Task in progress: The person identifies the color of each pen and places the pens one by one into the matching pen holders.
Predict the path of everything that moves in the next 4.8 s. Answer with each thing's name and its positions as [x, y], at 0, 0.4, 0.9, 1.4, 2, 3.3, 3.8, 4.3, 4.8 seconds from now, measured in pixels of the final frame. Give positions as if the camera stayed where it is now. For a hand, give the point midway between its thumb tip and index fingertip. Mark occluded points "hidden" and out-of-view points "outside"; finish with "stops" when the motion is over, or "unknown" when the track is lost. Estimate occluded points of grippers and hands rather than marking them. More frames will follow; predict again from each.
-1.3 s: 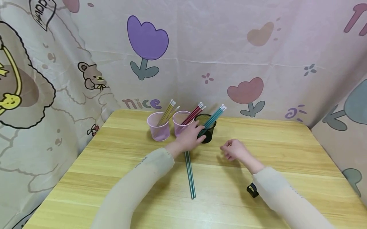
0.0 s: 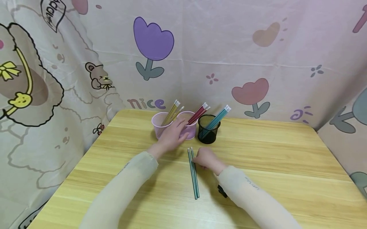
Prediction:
teal pencil: [195, 172] [203, 171] [206, 169] [218, 169] [235, 166] [255, 151] [265, 132] [263, 116] [251, 117]
black mesh pen holder: [209, 129] [209, 129] [209, 129] [209, 129] [209, 129] [217, 136] [224, 137] stops
left hand: [185, 127] [184, 128] [183, 129] [188, 130] [203, 133] [212, 130] [219, 131] stops
right hand: [193, 164] [197, 163] [199, 162] [209, 160] [226, 156] [252, 140] [268, 124] [268, 110] [255, 110]

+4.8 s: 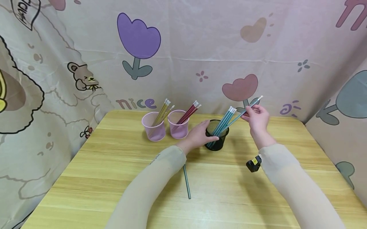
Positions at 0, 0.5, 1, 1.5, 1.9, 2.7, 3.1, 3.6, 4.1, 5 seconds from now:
teal pencil: [241, 114] [231, 122] [226, 126] hidden hidden hidden hidden hidden hidden hidden
right hand: [245, 107] [235, 115] [227, 123] [232, 126] [233, 131] [229, 138] [225, 145] [208, 154] [196, 157] [177, 165]

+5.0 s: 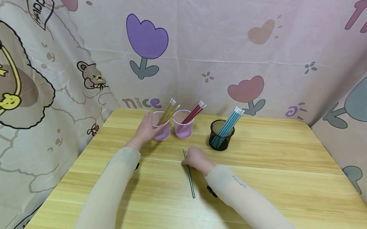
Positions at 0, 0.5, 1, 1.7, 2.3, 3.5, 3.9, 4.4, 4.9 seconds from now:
teal pencil: [189, 173] [191, 170] [196, 169] [217, 171] [242, 169] [261, 158] [266, 147] [268, 118] [249, 114]
left hand: [153, 118] [153, 118] [153, 118] [160, 121] [172, 121] [213, 128] unknown
right hand: [182, 164] [183, 164] [189, 160] [212, 162] [236, 161] [260, 150] [267, 139] [270, 113] [251, 111]

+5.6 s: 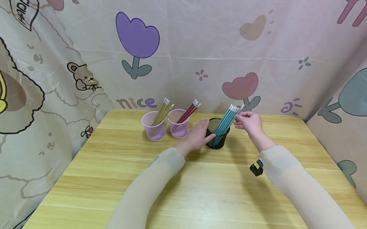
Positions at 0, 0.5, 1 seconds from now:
black mesh pen holder: [217, 134] [217, 133] [217, 126]
left hand: [209, 127] [209, 126] [209, 119]
right hand: [234, 116] [237, 119] [244, 121]

